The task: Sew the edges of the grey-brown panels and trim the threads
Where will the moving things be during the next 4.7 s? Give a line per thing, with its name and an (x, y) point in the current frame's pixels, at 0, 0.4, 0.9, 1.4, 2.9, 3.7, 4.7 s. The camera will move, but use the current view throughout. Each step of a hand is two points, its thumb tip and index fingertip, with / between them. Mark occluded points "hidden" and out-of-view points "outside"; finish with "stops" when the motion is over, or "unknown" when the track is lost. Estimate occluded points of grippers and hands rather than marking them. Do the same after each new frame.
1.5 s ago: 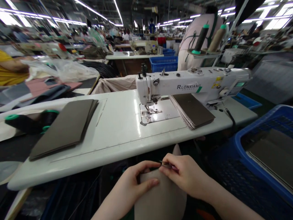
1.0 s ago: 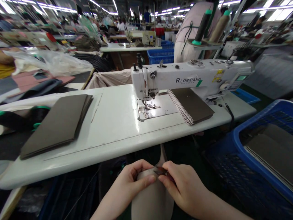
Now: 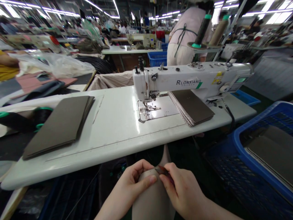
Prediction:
grey-brown panel: (153, 199) (155, 198) (158, 197) (158, 197) (160, 196) (158, 195) (156, 197)
thread snips: (163, 171) (162, 170) (164, 166) (164, 169) (168, 168) (165, 168) (173, 169)
left hand: (156, 176)/(154, 176) (156, 175)/(153, 176) (158, 176)/(155, 177) (160, 176)/(159, 175) (156, 176)/(159, 165) (156, 175)/(158, 166) (160, 175)/(162, 175)
right hand: (164, 178)/(164, 176) (163, 177)/(163, 174) (165, 171)/(167, 176) (165, 174)/(167, 175) (169, 175)/(171, 176) (165, 174)/(167, 177) (166, 176)/(169, 169)

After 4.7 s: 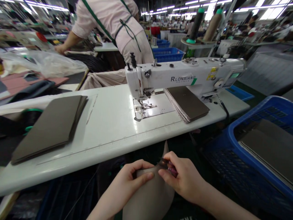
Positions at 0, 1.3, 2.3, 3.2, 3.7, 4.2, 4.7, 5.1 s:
left hand: (154, 173)/(157, 172) (154, 170)/(158, 163) (155, 169)/(159, 165) (150, 169)/(154, 166) (153, 169)/(158, 162) (154, 170)/(159, 164) (156, 170)/(159, 169) (153, 170)/(158, 164)
right hand: (161, 173)/(164, 166) (166, 170)/(168, 171) (165, 171)/(165, 170) (162, 165)/(165, 167) (162, 171)/(164, 171) stops

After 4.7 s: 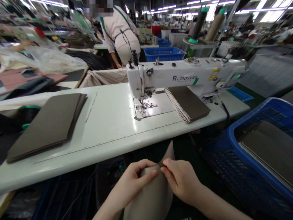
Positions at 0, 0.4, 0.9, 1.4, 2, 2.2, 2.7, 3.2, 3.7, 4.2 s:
grey-brown panel: (151, 194) (151, 194) (150, 192) (152, 190) (152, 191) (153, 189) (151, 192) (152, 191) (151, 192) (154, 189)
thread snips: (164, 166) (165, 167) (163, 166) (160, 166) (161, 166) (169, 157) (169, 164) (165, 166) (163, 166) (167, 162)
left hand: (157, 171)/(160, 170) (155, 170)/(159, 165) (154, 169)/(157, 169) (154, 171)/(154, 180) (156, 171)/(157, 179) (153, 170)/(154, 179) (155, 173)/(157, 167) (155, 169)/(160, 164) (156, 169)/(160, 169) (155, 170)/(159, 164)
right hand: (164, 169)/(167, 173) (164, 171)/(166, 173) (162, 171)/(162, 171) (162, 171)/(162, 172) (163, 170)/(165, 174) (164, 165)/(164, 156) (162, 170)/(164, 160) (165, 172)/(165, 170) (163, 172)/(163, 171) (167, 167)/(167, 168)

